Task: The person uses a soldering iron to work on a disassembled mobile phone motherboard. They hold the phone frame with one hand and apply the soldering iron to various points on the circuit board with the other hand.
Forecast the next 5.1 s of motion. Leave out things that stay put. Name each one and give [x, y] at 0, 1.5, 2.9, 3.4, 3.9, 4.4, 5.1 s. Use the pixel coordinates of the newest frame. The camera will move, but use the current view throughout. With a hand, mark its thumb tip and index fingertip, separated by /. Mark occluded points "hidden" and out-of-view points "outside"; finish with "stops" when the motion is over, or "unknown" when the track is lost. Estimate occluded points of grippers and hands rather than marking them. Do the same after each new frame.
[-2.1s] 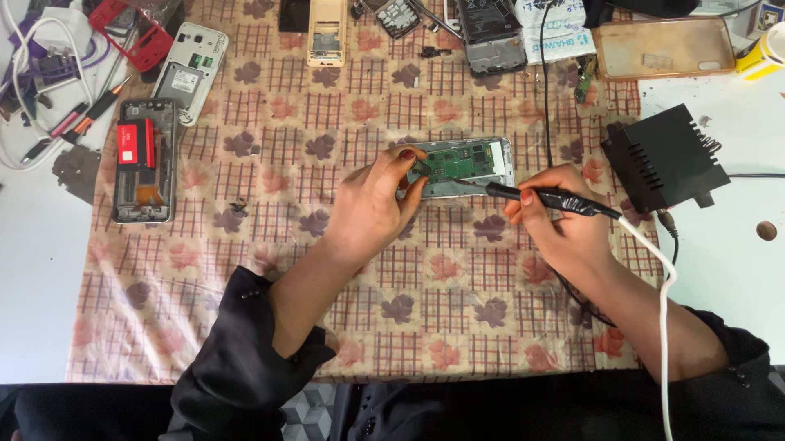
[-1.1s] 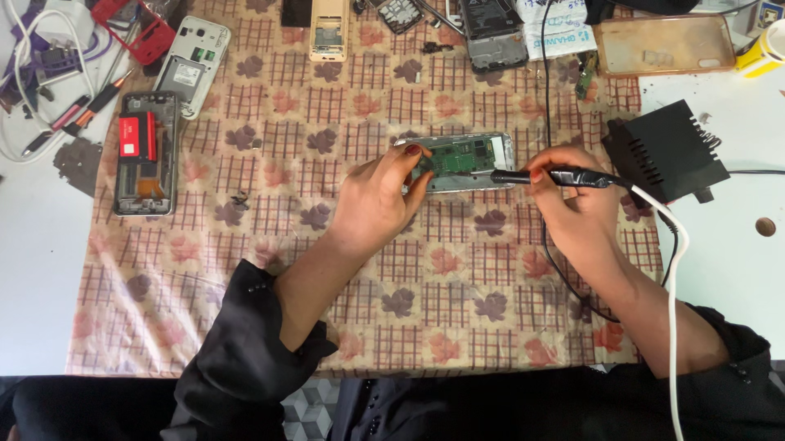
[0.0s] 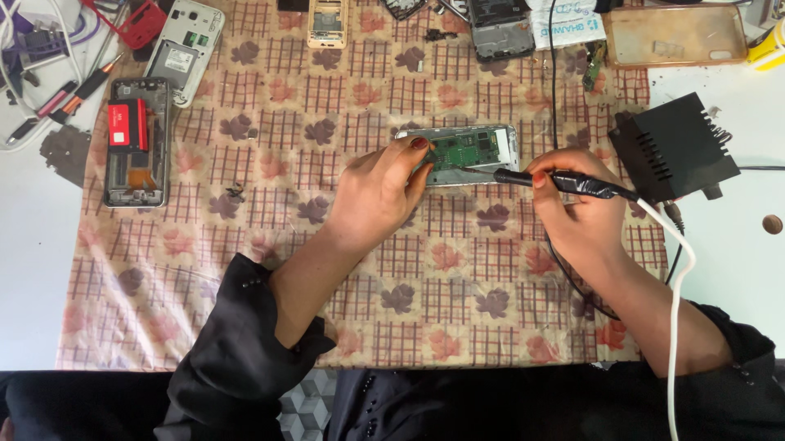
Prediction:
black soldering iron with white cord: [562, 181] [565, 171] [572, 156] [580, 155] [570, 169] [574, 152] [558, 174]
phone frame with green motherboard: [461, 157] [451, 150] [451, 152] [450, 146] [448, 149] [456, 155] [457, 152]
left hand: [426, 162]/[417, 145] [414, 155]/[422, 135] stops
right hand: [536, 178]/[538, 170] [549, 163]/[552, 161] [561, 150]/[556, 157] [573, 148]/[568, 159] [548, 161]/[552, 158] [565, 148]/[560, 156] [540, 170]/[545, 165]

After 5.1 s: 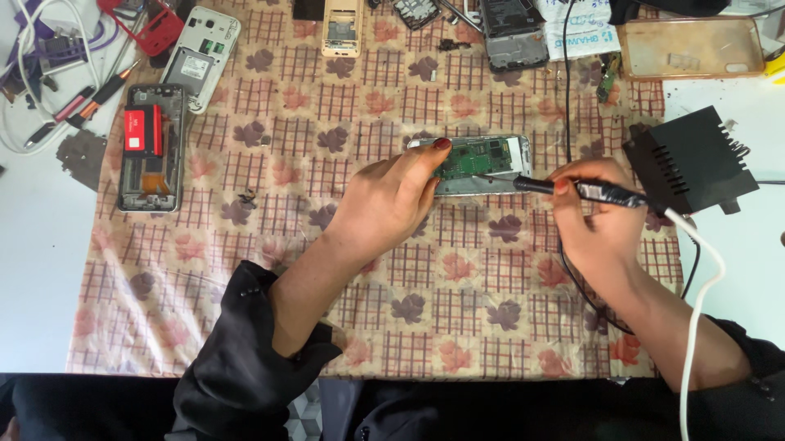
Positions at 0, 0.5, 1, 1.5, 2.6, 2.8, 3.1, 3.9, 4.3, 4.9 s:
black soldering iron with white cord: [575, 189] [592, 163] [596, 156] [582, 184] [556, 208] [554, 208] [543, 221] [535, 226] [558, 214] [538, 226]
left hand: [432, 179]/[440, 145] [432, 178]/[436, 140] [437, 176]/[437, 140] [434, 169]/[417, 141] [437, 166]/[423, 143] [436, 166]/[422, 145] [434, 165]/[419, 144] [436, 168]/[422, 144] stops
right hand: [557, 184]/[562, 179] [578, 160]/[574, 165] [586, 153]/[581, 156] [553, 187]/[554, 170] [538, 207]/[535, 190] [535, 207]/[533, 191] [530, 224]/[532, 208] [517, 225]/[520, 211] [540, 209]/[537, 198] [525, 226]/[528, 212]

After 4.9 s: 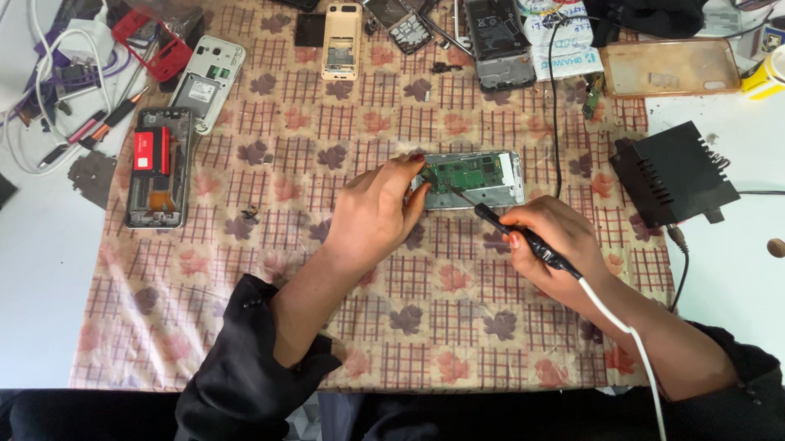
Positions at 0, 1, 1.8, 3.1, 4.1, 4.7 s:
black soldering iron with white cord: [522, 235] [532, 226] [495, 255] [528, 231] [526, 236] [524, 239]
right hand: [510, 235]/[512, 222] [518, 223]/[514, 213] [491, 258]/[490, 240] [515, 229]/[514, 215] [509, 236]/[511, 220] [507, 236]/[507, 222]

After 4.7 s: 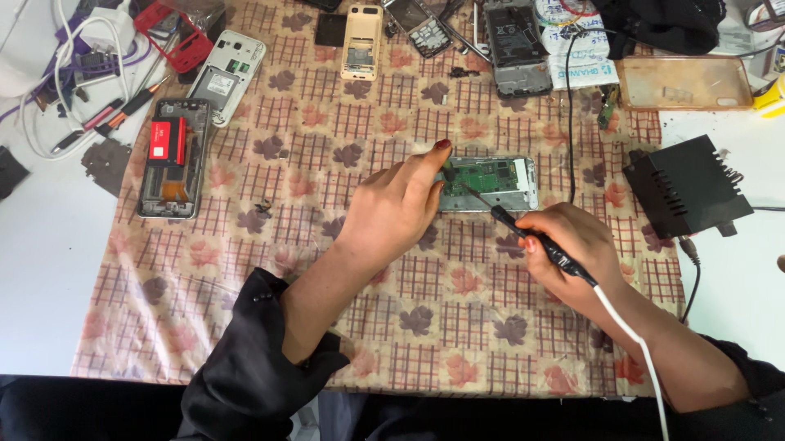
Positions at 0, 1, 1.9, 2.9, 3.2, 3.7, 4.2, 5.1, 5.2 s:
black soldering iron with white cord: [540, 241] [565, 212] [525, 253] [563, 220] [562, 222] [556, 227] [570, 210] [577, 209] [576, 209]
right hand: [523, 238]/[524, 223] [552, 209]/[543, 202] [512, 250]/[517, 238] [550, 216]/[540, 208] [546, 220]/[539, 210] [541, 223]/[535, 212] [560, 203]/[546, 201] stops

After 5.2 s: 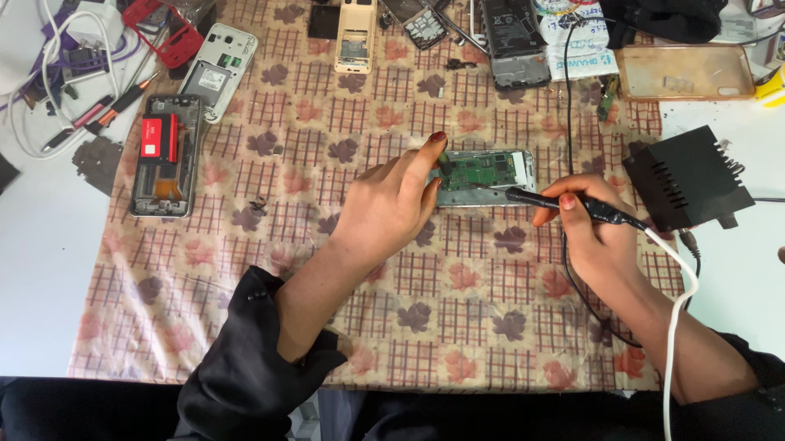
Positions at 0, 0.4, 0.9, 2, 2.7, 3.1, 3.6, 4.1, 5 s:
black soldering iron with white cord: [574, 205] [550, 231] [561, 215] [562, 213] [562, 213] [560, 213] [548, 224] [501, 264] [565, 204]
right hand: [562, 198]/[550, 195] [534, 226]/[534, 216] [546, 210]/[540, 205] [549, 208]/[540, 204] [547, 210]/[539, 203] [546, 210]/[539, 203] [535, 218]/[533, 208] [498, 264]/[503, 248] [549, 207]/[546, 191]

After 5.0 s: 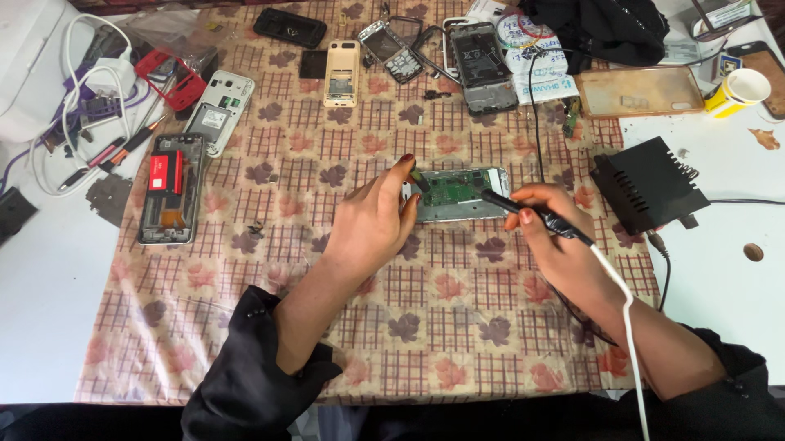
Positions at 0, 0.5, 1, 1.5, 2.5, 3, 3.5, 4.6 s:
black soldering iron with white cord: [535, 214] [535, 212] [526, 195] [507, 176] [497, 204] [510, 189] [515, 182] [517, 188]
left hand: [414, 197]/[405, 157] [414, 189]/[395, 163] [416, 190]/[399, 169] [415, 191]/[400, 170] [419, 194]/[405, 173] [419, 191]/[401, 173] [419, 193]/[405, 175] [423, 192]/[412, 179]
right hand: [521, 217]/[518, 203] [512, 217]/[516, 201] [502, 202]/[507, 191] [485, 178]/[489, 174] [475, 199]/[489, 196] [490, 185]/[498, 184] [496, 181]/[502, 181] [498, 183]/[505, 183]

